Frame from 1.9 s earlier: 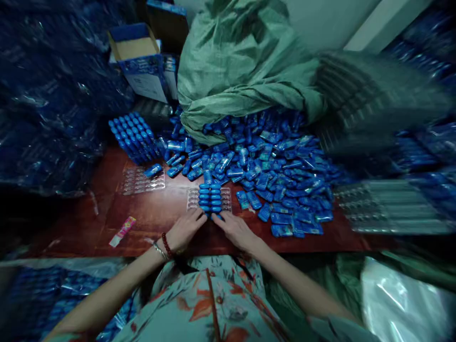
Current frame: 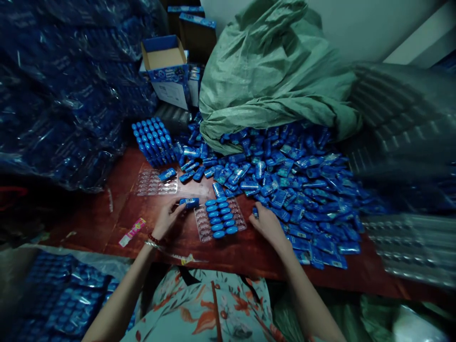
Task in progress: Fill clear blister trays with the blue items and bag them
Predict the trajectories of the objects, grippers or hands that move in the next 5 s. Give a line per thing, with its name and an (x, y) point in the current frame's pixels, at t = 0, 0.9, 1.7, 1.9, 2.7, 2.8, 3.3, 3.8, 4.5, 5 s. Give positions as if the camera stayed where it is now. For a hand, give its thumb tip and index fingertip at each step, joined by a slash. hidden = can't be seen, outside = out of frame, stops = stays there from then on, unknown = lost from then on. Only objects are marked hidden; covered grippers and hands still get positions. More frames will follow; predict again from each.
small blue packet: (219, 235) (219, 235) (219, 235) (219, 235) (219, 235) (219, 235) (219, 235) (209, 238) (234, 249) (198, 241)
small blue packet: (232, 230) (232, 230) (232, 230) (232, 230) (232, 230) (232, 230) hidden hidden (243, 238) (237, 251)
small blue packet: (189, 202) (200, 206) (199, 210) (199, 211) (202, 203) stops
small blue packet: (255, 211) (237, 204) stops
left hand: (187, 204)/(187, 201) (193, 210)/(201, 206) (196, 207)/(205, 204) (197, 210)/(207, 198) (199, 202)/(210, 199) (200, 201)/(211, 199) (214, 219)/(224, 207) (219, 224)/(231, 218) (230, 268)/(241, 256) (198, 245)/(198, 228)
right hand: (252, 214)/(252, 209) (240, 207)/(233, 202) (236, 210)/(229, 201) (235, 214)/(230, 202) (238, 209)/(228, 204) (239, 209)/(228, 204) (216, 240)/(213, 227) (209, 244)/(205, 238) (249, 240)/(252, 234) (239, 258)/(238, 241)

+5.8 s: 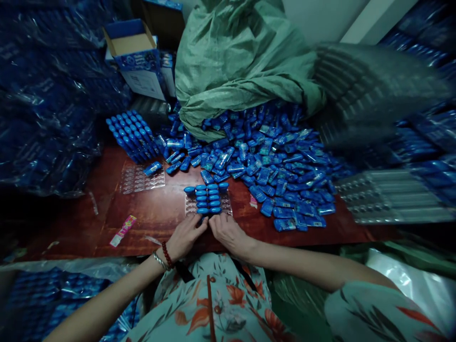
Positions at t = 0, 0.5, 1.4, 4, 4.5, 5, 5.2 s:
small blue packet: hidden hidden (175, 158) (170, 169) stops
left hand: (201, 228)/(210, 220) (192, 221)/(204, 211) (188, 166)/(186, 162) unknown
right hand: (216, 221)/(215, 222) (215, 216)/(209, 212) (256, 196)/(260, 189) (237, 217)/(229, 214) (232, 217)/(225, 215) (241, 180)/(238, 171) (236, 179)/(229, 170)

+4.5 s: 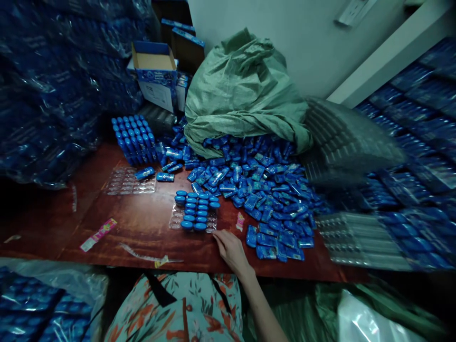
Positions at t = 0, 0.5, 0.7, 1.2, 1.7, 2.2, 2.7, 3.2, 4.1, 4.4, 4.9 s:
small blue packet: (165, 177) (165, 177) (166, 174) (147, 206) (173, 207) (177, 209) (181, 205) (178, 203) stops
small blue packet: hidden (228, 194) (226, 191) (229, 211) (226, 206) (215, 214) (213, 211) (213, 204) stops
small blue packet: hidden hidden hidden hidden hidden hidden hidden (187, 177) (169, 188) (163, 193) (164, 213)
small blue packet: hidden hidden hidden hidden hidden hidden hidden (225, 204) (223, 221) (219, 220) (212, 214)
right hand: (217, 236)/(210, 233) (232, 200)/(229, 191) (226, 198)/(222, 188) (238, 220)/(237, 206) (229, 214)/(224, 207) (224, 223)/(216, 215) (215, 217)/(206, 211) (224, 204)/(228, 197) (227, 223)/(230, 216) (223, 223)/(220, 219) (217, 222)/(210, 222)

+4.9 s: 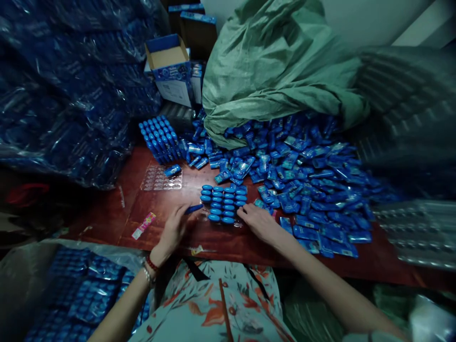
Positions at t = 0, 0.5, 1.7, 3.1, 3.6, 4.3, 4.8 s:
small blue packet: (194, 208) (206, 203) stops
small blue packet: hidden hidden (179, 202) (202, 210) stops
small blue packet: hidden hidden (249, 219) (239, 212) stops
small blue packet: hidden hidden hidden (217, 168) (186, 219) (194, 214) (201, 218)
small blue packet: hidden hidden hidden (238, 178) (255, 223) (251, 227) (238, 219)
left hand: (186, 214)/(191, 204) (202, 212)/(212, 209) (180, 205)/(178, 197) (212, 176)/(215, 171) (185, 216)/(180, 211) (190, 218)/(192, 212) (197, 224)/(209, 221)
right hand: (247, 216)/(239, 215) (244, 215)/(237, 212) (258, 226)/(251, 216) (247, 179)/(239, 175) (259, 218)/(261, 212) (254, 231)/(254, 226) (244, 225)/(237, 222)

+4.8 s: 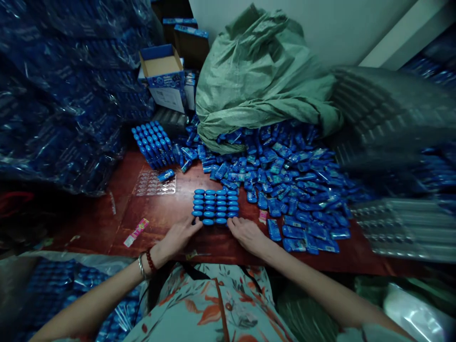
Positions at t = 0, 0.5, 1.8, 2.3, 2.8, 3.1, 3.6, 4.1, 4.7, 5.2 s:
clear blister tray: (216, 209) (214, 207) (150, 126) (146, 122) stops
clear blister tray: (156, 183) (156, 183) (156, 183) (158, 185) (214, 210) (219, 214) (219, 214) (217, 212) stops
small blue packet: (166, 176) (166, 176) (166, 176) (162, 180) (225, 204) (251, 195) (250, 207) (232, 215) (227, 217) (227, 215)
small blue packet: hidden hidden hidden hidden hidden (215, 163) (202, 195) (209, 207) (211, 200) (213, 194)
left hand: (193, 227)/(204, 224) (193, 229)/(202, 226) (122, 99)/(134, 110) (145, 173)/(143, 171) (209, 207)/(203, 194) (219, 178)/(223, 168) (203, 198)/(201, 190) (198, 216)/(207, 209) (203, 205)/(213, 198) (208, 201)/(216, 201)

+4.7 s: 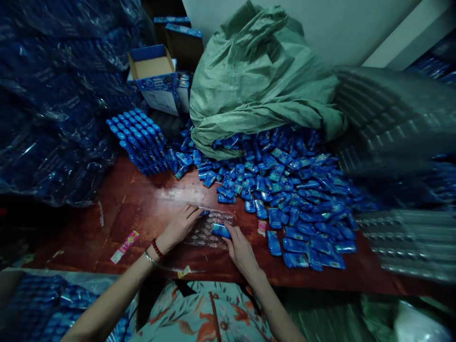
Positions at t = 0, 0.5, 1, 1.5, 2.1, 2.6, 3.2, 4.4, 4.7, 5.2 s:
clear blister tray: (208, 228) (208, 228) (208, 228) (211, 234) (213, 242) stops
small blue packet: (222, 231) (221, 229) (214, 214) (215, 214) (221, 219) stops
small blue packet: hidden hidden hidden hidden (210, 176) (184, 221) (199, 229) (210, 220) stops
small blue packet: hidden hidden hidden hidden (221, 194) (236, 229) (220, 225) stops
small blue packet: hidden hidden hidden hidden hidden (219, 205) (219, 205) (219, 206) (218, 203) (192, 231)
small blue packet: hidden hidden hidden hidden hidden (226, 198) (226, 198) (223, 195) (231, 198) (224, 233)
left hand: (196, 218)/(206, 210) (202, 212)/(210, 212) (200, 214)/(210, 211) (204, 219)/(215, 211) (211, 181)/(212, 173) (182, 217)/(177, 211) (196, 232)/(193, 227) (216, 202)/(213, 198) (213, 201)/(211, 196) (186, 232)/(185, 228)
right hand: (227, 237)/(222, 223) (224, 235)/(223, 221) (225, 214)/(216, 210) (217, 217)/(214, 211) (224, 198)/(223, 191) (240, 229)/(239, 224) (231, 227)/(221, 225) (224, 198)/(219, 187) (233, 203)/(231, 195) (232, 238)/(226, 231)

